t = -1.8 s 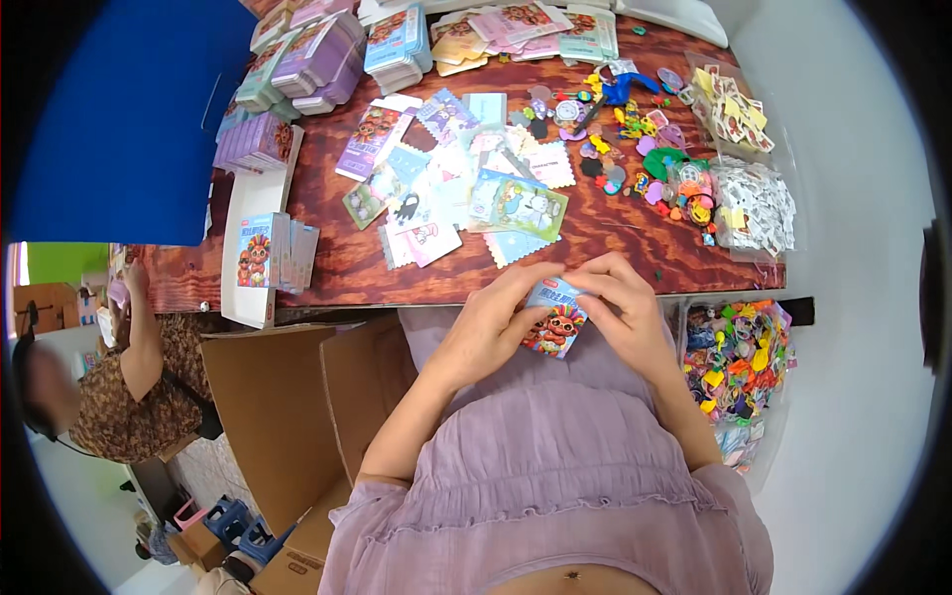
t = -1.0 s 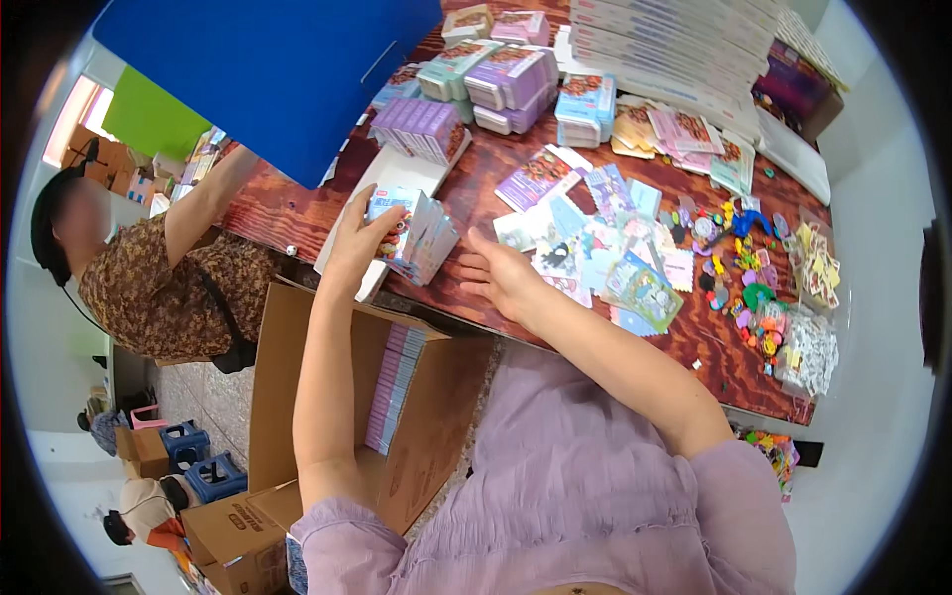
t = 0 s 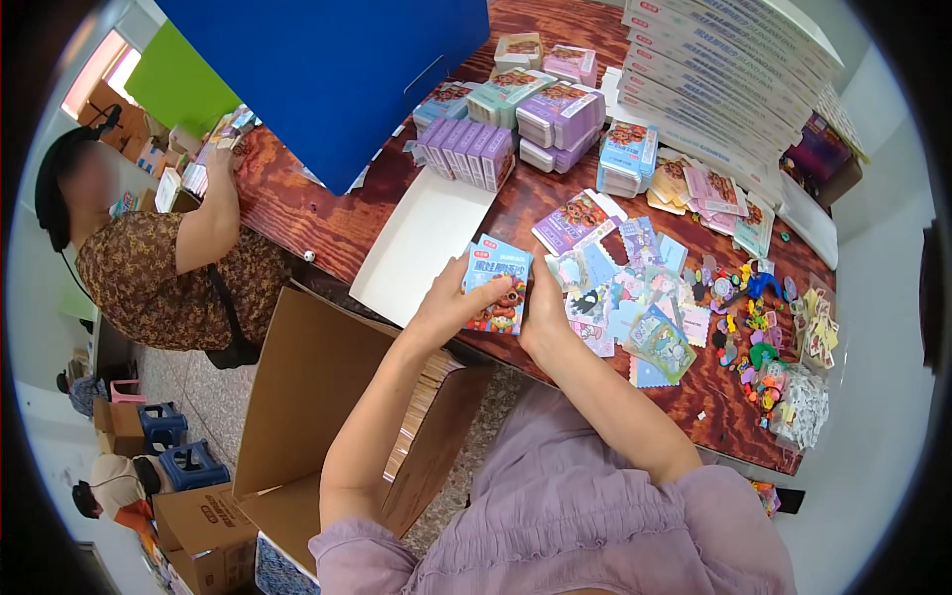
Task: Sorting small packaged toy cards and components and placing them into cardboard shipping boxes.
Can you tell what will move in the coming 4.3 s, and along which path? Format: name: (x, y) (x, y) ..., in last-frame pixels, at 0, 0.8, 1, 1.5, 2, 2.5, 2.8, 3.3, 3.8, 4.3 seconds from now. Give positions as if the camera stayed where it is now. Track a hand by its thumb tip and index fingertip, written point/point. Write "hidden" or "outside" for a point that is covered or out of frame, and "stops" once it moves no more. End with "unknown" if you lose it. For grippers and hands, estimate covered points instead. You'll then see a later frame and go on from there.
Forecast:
light blue toy box: (495, 292) (537, 301) (527, 299) (555, 301) (467, 255) (464, 198) (471, 189) (475, 196) (474, 185) hidden
stack of light blue toy boxes: (501, 266) (535, 274) (529, 272) (552, 274) (449, 223) (441, 181) (446, 172) (443, 180) (451, 171) (444, 168)
light blue toy box: hidden (498, 227) (498, 227) (528, 216) (448, 159) (417, 143) (404, 160) stops
left hand: (511, 280)/(504, 268) (543, 323)/(506, 234) (540, 326)/(506, 226) (566, 329)/(524, 232) (494, 270)/(395, 198) (484, 208)/(397, 169) (493, 200)/(410, 164) (419, 198)/(384, 183) (389, 153)/(399, 159) (419, 164)/(388, 171)
right hand: (543, 245)/(499, 250) (561, 217)/(528, 228) (555, 212)/(520, 224) (538, 226)/(529, 222) (462, 166)/(446, 152) (432, 150)/(413, 144) (467, 160)/(461, 133) (474, 199)/(475, 162) (472, 244)/(460, 208) (466, 197)/(464, 161)

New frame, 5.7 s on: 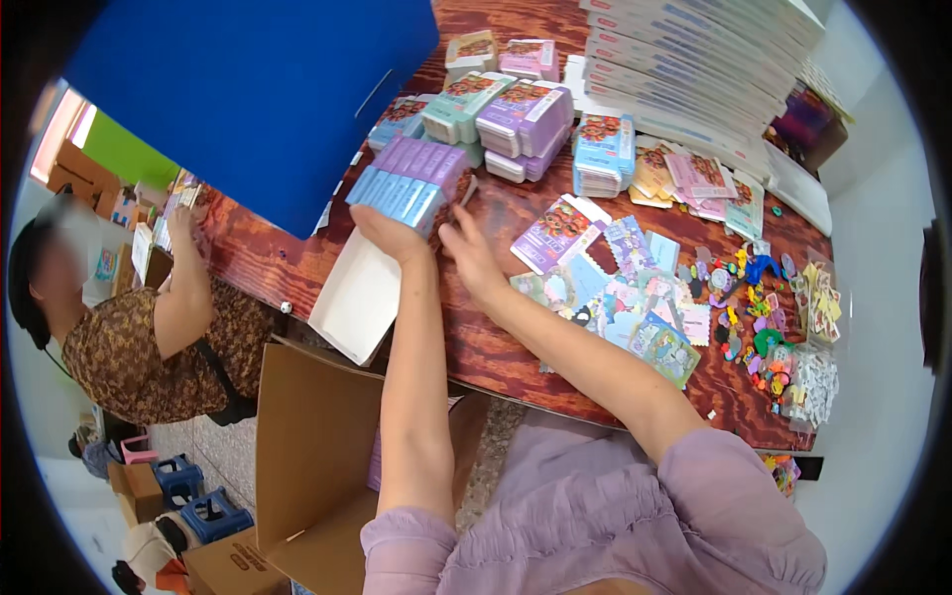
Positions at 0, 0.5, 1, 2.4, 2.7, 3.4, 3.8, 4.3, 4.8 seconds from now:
thin stack of flat yellow cartons: (652, 174) (652, 174) (652, 174) (655, 171) (646, 185) (654, 164) (645, 193) (599, 316) (562, 350)
pile of flat pink cartons: (701, 177) (701, 177) (701, 177) (722, 188) (700, 186) (699, 185) (711, 182) stops
left hand: (353, 202)/(365, 180) (364, 201)/(368, 201) (319, 186)/(316, 182) (662, 184)/(618, 137) (656, 182)/(610, 152) (645, 152)/(630, 134) (624, 173)/(634, 175) (563, 302)/(584, 294) (536, 338)/(557, 328)
right hand: (441, 225)/(455, 200) (445, 246)/(441, 240) (593, 437)/(575, 427) (712, 232)/(721, 199) (677, 216)/(691, 182) (681, 218)/(692, 188) (690, 207)/(699, 186) (607, 340)/(611, 311) (563, 384)/(564, 352)

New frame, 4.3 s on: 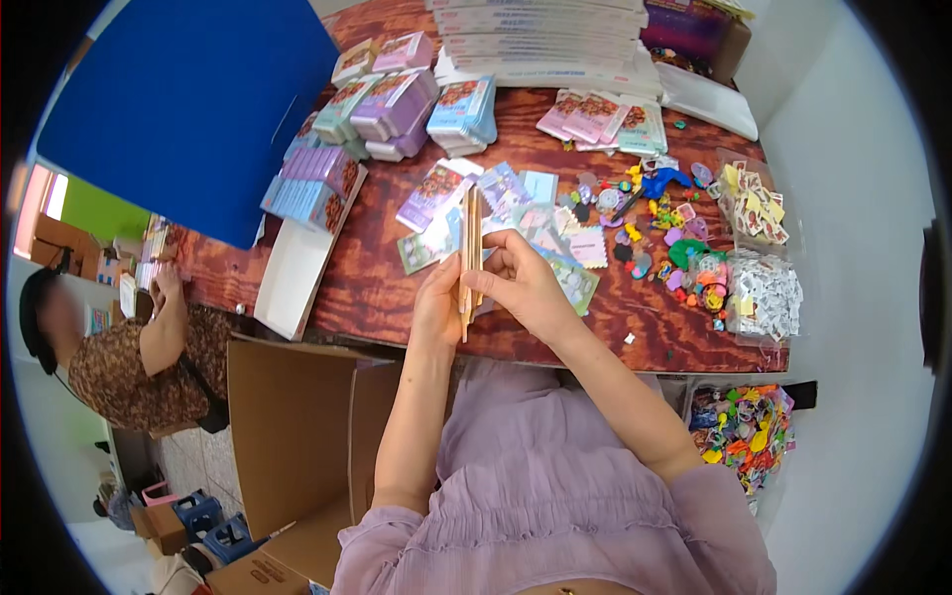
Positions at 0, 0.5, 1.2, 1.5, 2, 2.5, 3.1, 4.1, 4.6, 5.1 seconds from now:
thin stack of flat yellow cartons: (470, 257) (437, 296) (428, 298) (437, 310) (428, 316) stops
thick bundle of flat yellow cartons: (355, 61) (355, 61) (355, 61) (355, 61) (355, 61) (353, 56) (509, 126) (508, 235) (534, 396) (546, 338)
thin rubber band: hidden hidden hidden hidden hidden hidden hidden (555, 273) (625, 315) hidden
left hand: (448, 256)/(470, 245) (428, 292)/(447, 280) (407, 287)/(421, 276) (400, 291)/(384, 273) (352, 64)/(319, 69) (361, 63)/(329, 57) (498, 184)/(466, 92) (502, 264)/(486, 244) (483, 397)/(512, 337) (510, 341)/(537, 288)
right hand: (466, 273)/(475, 249) (432, 321)/(441, 296) (453, 312)/(453, 287) (520, 315)/(512, 307) (556, 329)/(538, 326) (559, 339)/(536, 333) (514, 171)/(517, 131) (564, 301)/(569, 302) (653, 279)/(652, 269) (570, 337)/(557, 272)

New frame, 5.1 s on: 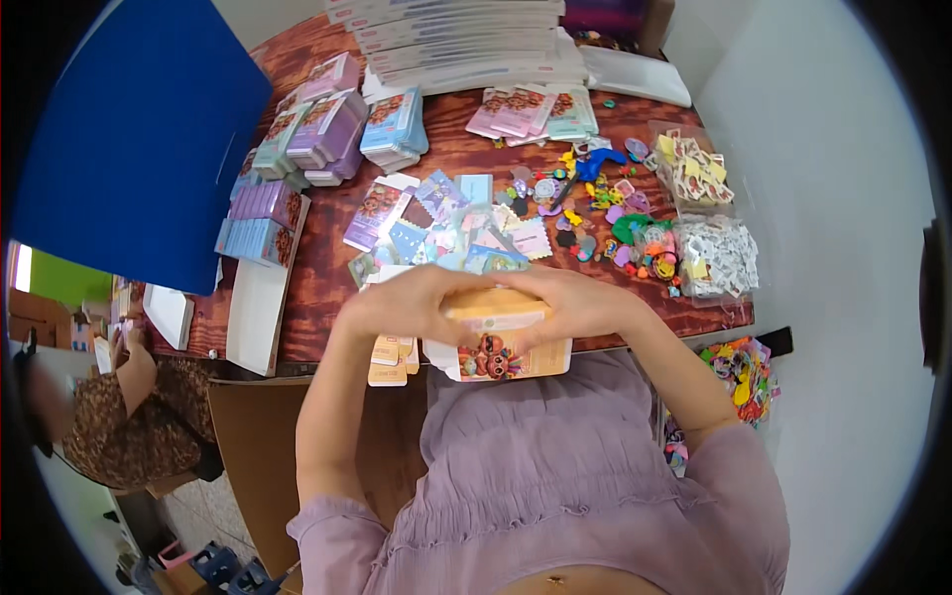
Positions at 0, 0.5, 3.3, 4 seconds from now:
thin stack of flat yellow cartons: (391, 354) (391, 354) (391, 354) (399, 310)
thick bundle of flat yellow cartons: (498, 336) (532, 184) (446, 118) (446, 118)
left hand: (468, 344)/(486, 289) (461, 112)/(462, 119) (252, 434)/(186, 401) (417, 328)/(355, 297)
right hand: (524, 330)/(502, 271) (563, 188)/(543, 174) (617, 152)/(602, 147) (497, 359)/(486, 348)

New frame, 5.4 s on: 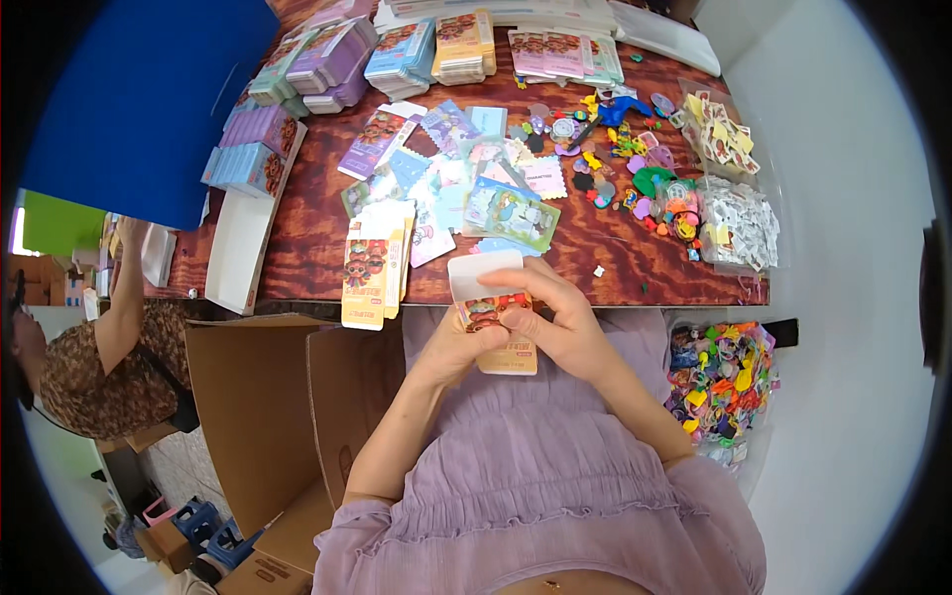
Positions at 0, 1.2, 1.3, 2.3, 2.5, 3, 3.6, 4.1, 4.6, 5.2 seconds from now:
yellow toy box: (497, 318) (509, 335) (508, 335) (506, 321) (539, 323) (518, 326) (489, 309) (496, 315) (483, 308) (475, 310)
tiny green toy piece: (643, 289) (643, 289) (643, 289) hidden hidden hidden hidden hidden (673, 284) (648, 285)
left hand: (502, 332)/(509, 295) (491, 325)/(487, 276) (491, 324)/(488, 276) (484, 311)/(484, 265) (508, 316)/(511, 269) (486, 317)/(487, 282) (458, 305)/(458, 266) (465, 311)/(466, 272) (453, 301)/(449, 261) (444, 303)/(439, 264)
right hand: (506, 312)/(492, 277) (519, 303)/(517, 290) (519, 303)/(518, 290) (741, 295)/(739, 290) (581, 321)/(580, 308) (536, 299)/(532, 282) (737, 280)/(733, 281) (747, 279)/(749, 277) (679, 292)/(675, 275) (654, 294)/(658, 283)

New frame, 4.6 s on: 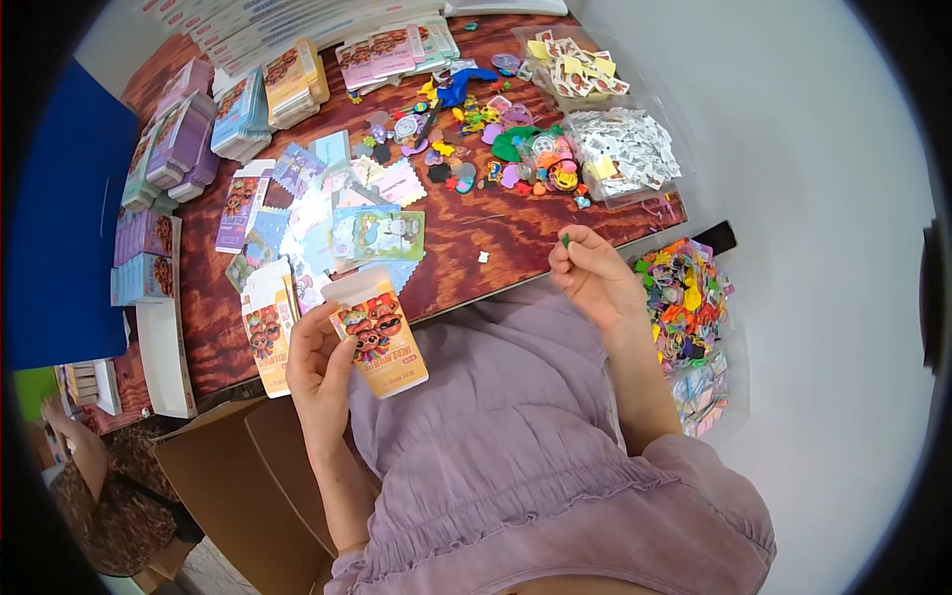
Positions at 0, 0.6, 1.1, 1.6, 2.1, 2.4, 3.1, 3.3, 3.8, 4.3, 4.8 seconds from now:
yellow toy box: (379, 338) (375, 341) (379, 338) (416, 334) (416, 345) (416, 347) (341, 313) (307, 312) (332, 304) (371, 314) (388, 288)
tiny green toy piece: (565, 241) (538, 253) hidden hidden hidden hidden hidden hidden hidden hidden hidden
green cartoon card: (381, 235) (381, 235) (381, 235) (381, 235) (381, 235) (381, 235) (381, 235) (375, 232) (399, 216) (413, 287) (396, 270)
left hand: (349, 341)/(331, 305) (343, 345)/(324, 311) (347, 342)/(328, 306) (389, 333)/(371, 299) (397, 341)/(370, 302) (398, 341)/(372, 300) (393, 330)/(332, 273) (350, 331)/(304, 298) (368, 336)/(317, 303) (392, 345)/(344, 296) (410, 328)/(366, 280)
right hand: (576, 246)/(566, 230) (549, 259)/(550, 245) (649, 213)/(651, 209) (436, 296)/(427, 277) (414, 305)/(414, 305) (422, 307)/(413, 296) (390, 294)/(384, 279) (400, 243)/(406, 206) (411, 200)/(412, 192) (408, 262)/(412, 251) (492, 264)/(497, 258)

